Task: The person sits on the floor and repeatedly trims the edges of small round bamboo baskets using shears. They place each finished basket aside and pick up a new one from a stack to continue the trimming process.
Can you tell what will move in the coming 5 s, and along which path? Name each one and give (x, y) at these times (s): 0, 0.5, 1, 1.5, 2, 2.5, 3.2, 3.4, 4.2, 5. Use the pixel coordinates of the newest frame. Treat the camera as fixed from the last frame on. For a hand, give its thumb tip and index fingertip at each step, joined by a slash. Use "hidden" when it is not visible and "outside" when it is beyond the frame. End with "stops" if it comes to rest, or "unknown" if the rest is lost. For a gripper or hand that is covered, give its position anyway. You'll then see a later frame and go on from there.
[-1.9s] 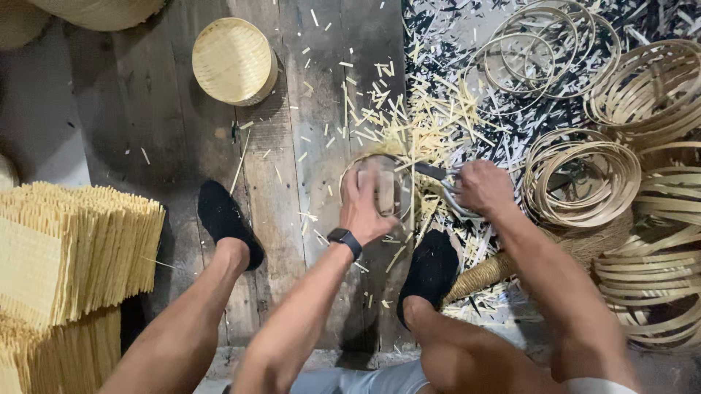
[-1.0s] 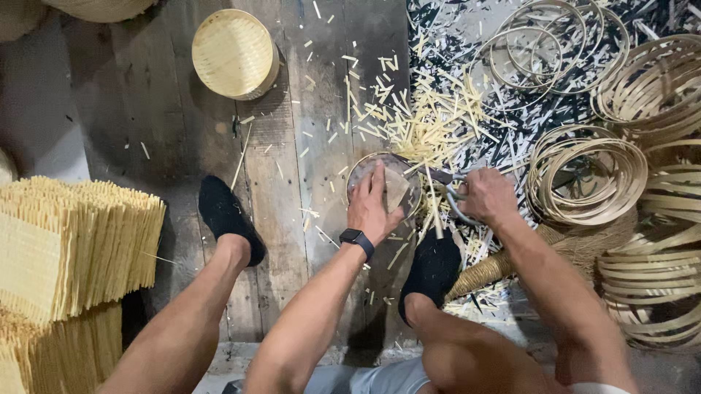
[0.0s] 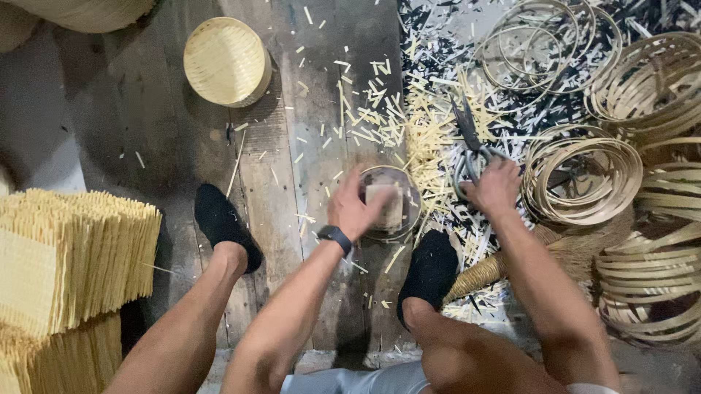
round wooden mold with block handle: (386, 202) (382, 212) (383, 208) (385, 195) (384, 199) (382, 199) (445, 200) (453, 199) (457, 214) (387, 183)
small round bamboo basket: (386, 204) (381, 213) (383, 209) (385, 197) (382, 200) (375, 188) (350, 185) (346, 173) (226, 54) (223, 55)
left hand: (387, 192)/(359, 164) (372, 178)/(366, 173) (350, 210)/(346, 209) (353, 218)/(360, 217) (354, 216)/(353, 218) (358, 191)/(360, 184) (320, 222)/(329, 202) (318, 210)/(330, 196) (245, 108)/(247, 97) (349, 176)/(352, 183)
right hand: (462, 179)/(494, 159) (409, 195)/(415, 192) (420, 208)/(418, 210) (417, 214)/(412, 220) (419, 202)/(435, 184) (383, 205)/(400, 191) (462, 193)/(448, 189) (467, 195)/(462, 187) (469, 207)/(469, 196) (415, 172)/(390, 169)

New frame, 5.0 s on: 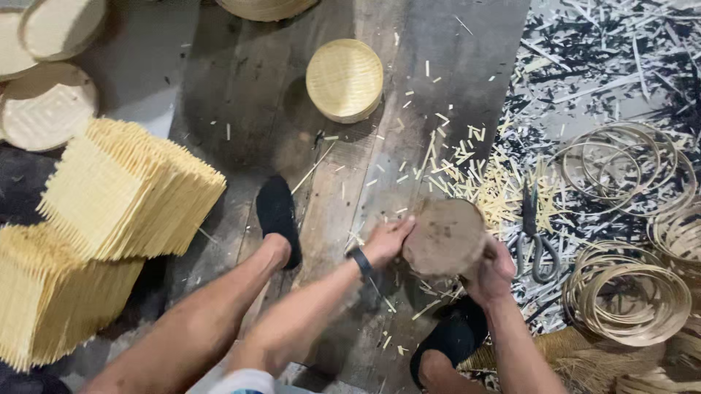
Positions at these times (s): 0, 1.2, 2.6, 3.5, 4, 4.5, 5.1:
woven bamboo basket piece: hidden hidden (402, 201) (432, 225) (457, 232) stops
small bunch of square woven mats: hidden (67, 133) (298, 179) stops
thin bamboo hoop: hidden hidden hidden (637, 168) (597, 198) (551, 355) (514, 382)
left hand: (410, 218)/(407, 225) (70, 166)/(59, 166) (349, 203)/(340, 194) (384, 211)/(366, 196) (437, 196)/(433, 180) (504, 251)/(506, 276) (467, 237)/(471, 298)
right hand: (490, 240)/(461, 228) (463, 279)/(455, 284) (498, 239)/(480, 233) (570, 219)/(581, 204) (596, 247)/(589, 241) (543, 331)/(558, 306) (481, 312)/(501, 299)

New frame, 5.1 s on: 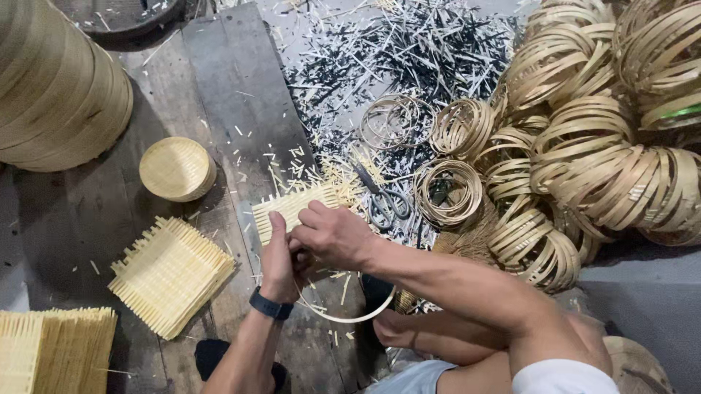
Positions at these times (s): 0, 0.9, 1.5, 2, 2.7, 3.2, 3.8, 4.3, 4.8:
thin bamboo hoop: (345, 279) (296, 239) (294, 234) (294, 230) (299, 234) (298, 227) stops
left hand: (267, 214)/(296, 250) (248, 215)/(253, 232) (264, 244)/(260, 241) (265, 242)/(260, 239) (269, 242)/(263, 239) (285, 198)/(286, 196) (287, 199)/(290, 198) (285, 200)/(265, 194) (266, 224)/(269, 229)
right hand: (305, 254)/(305, 236) (324, 199)/(322, 216) (321, 221)/(323, 210) (322, 219)/(325, 213) (326, 220)/(330, 215) (305, 257)/(308, 271) (289, 194)/(291, 190) (279, 176)/(278, 185) (263, 194)/(273, 193)

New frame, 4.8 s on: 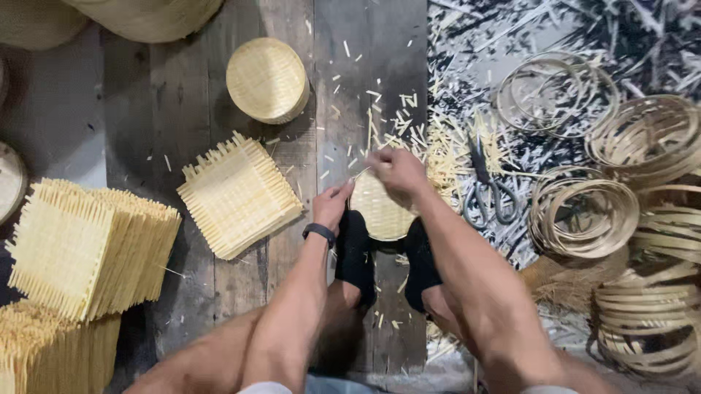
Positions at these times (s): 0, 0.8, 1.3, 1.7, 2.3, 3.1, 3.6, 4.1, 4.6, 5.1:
large metal shears: (483, 178) (483, 178) (483, 178) (478, 188) (451, 230) (460, 220) (459, 211) (447, 208) (449, 212) (442, 208)
round wooden mold with block handle: hidden (382, 222) (391, 202) (400, 207) (394, 208) (408, 214) (404, 213) (400, 219) (402, 224) (392, 217)
woven bamboo basket piece: (386, 201) (388, 225) (394, 203) (401, 205) (396, 207) (410, 213) (405, 213) (402, 219) (404, 224) (394, 217)
left hand: (352, 184)/(353, 188) (350, 248)/(353, 239) (362, 219)/(350, 201) (409, 230)/(384, 188) (411, 230)/(382, 189) (415, 240)/(401, 192) (415, 239)/(390, 189) (408, 242)/(396, 189) (395, 249)/(416, 201) (408, 237)/(376, 194)
right hand: (366, 157)/(374, 155) (381, 250)/(382, 200) (379, 227)/(380, 189) (478, 214)/(498, 198) (440, 246)/(445, 256) (469, 222)/(485, 223) (469, 217)/(481, 212) (460, 219)/(478, 212) (453, 214)/(468, 200) (451, 218)/(467, 209)

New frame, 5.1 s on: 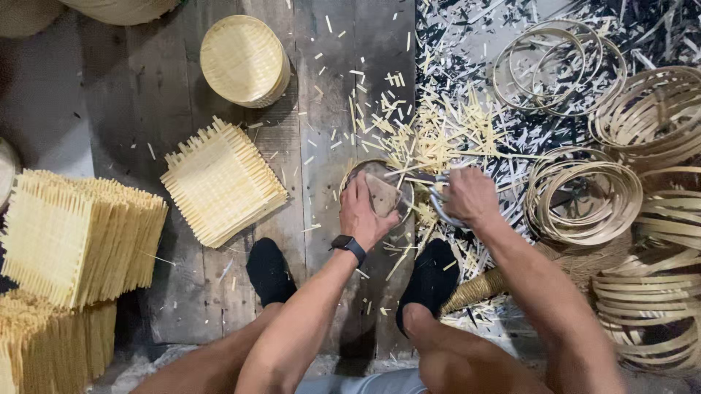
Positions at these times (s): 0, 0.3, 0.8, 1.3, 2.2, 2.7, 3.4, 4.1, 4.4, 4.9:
large metal shears: (435, 185) (430, 182) (433, 183) (435, 186) (471, 161) stops
round wooden mold with block handle: (378, 195) (376, 194) (379, 194) (374, 196) (391, 212) (391, 211) (385, 205) (391, 225) (390, 230) (428, 224)
woven bamboo basket piece: (378, 195) (377, 194) (379, 194) (375, 197) (390, 210) (390, 212) (385, 206) (389, 209) (380, 211) (354, 191)
left hand: (394, 215)/(362, 170) (386, 222)/(372, 165) (392, 215)/(368, 166) (382, 224)/(380, 174) (375, 179)/(374, 174) (361, 193)/(357, 191) (368, 229)/(371, 232) (384, 222)/(375, 208) (360, 195)/(363, 190) (330, 222)/(321, 204)
right hand: (444, 195)/(462, 187) (444, 193)/(461, 185) (440, 190)/(461, 180) (443, 188)/(461, 184) (422, 196)/(424, 190) (423, 214)/(423, 215) (415, 222)/(412, 224) (397, 226)/(393, 222) (403, 234)/(402, 223) (449, 233)/(443, 205)

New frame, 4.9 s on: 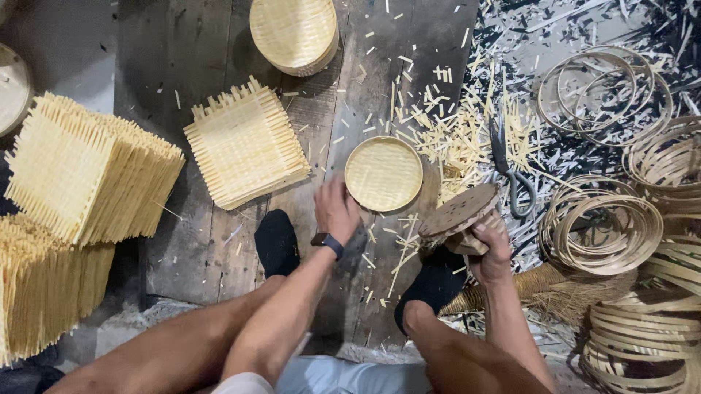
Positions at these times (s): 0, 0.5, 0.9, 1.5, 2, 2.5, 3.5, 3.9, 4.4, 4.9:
round wooden mold with block handle: (460, 217) (481, 223) (485, 226) (413, 182) (401, 174) (401, 174) hidden hidden hidden hidden
woven bamboo basket piece: (383, 173) (324, 33) (301, 7) (292, 13) stops
square woven bamboo mat: hidden hidden hidden (251, 144) (246, 138) (244, 135) (393, 180) (397, 173) stops
thin bamboo hoop: hidden hidden hidden hidden hidden hidden hidden hidden (616, 75) (564, 161)
left hand: (354, 200)/(347, 181) (311, 95)/(324, 77) (304, 67)/(311, 59) (385, 176)/(387, 180) (257, 167)/(251, 143) (238, 156)/(237, 143) (384, 236)/(391, 220) (360, 173)/(354, 165) (350, 165)/(321, 145) (326, 164)/(313, 147)
right hand: (481, 229)/(477, 201) (502, 233)/(498, 210) (507, 237)/(507, 222) (475, 178)/(438, 173) (442, 201)/(434, 210) (448, 204)/(437, 209) (435, 184)/(439, 178) (437, 183)/(442, 177) (562, 141)/(575, 122) (548, 188)/(551, 188)

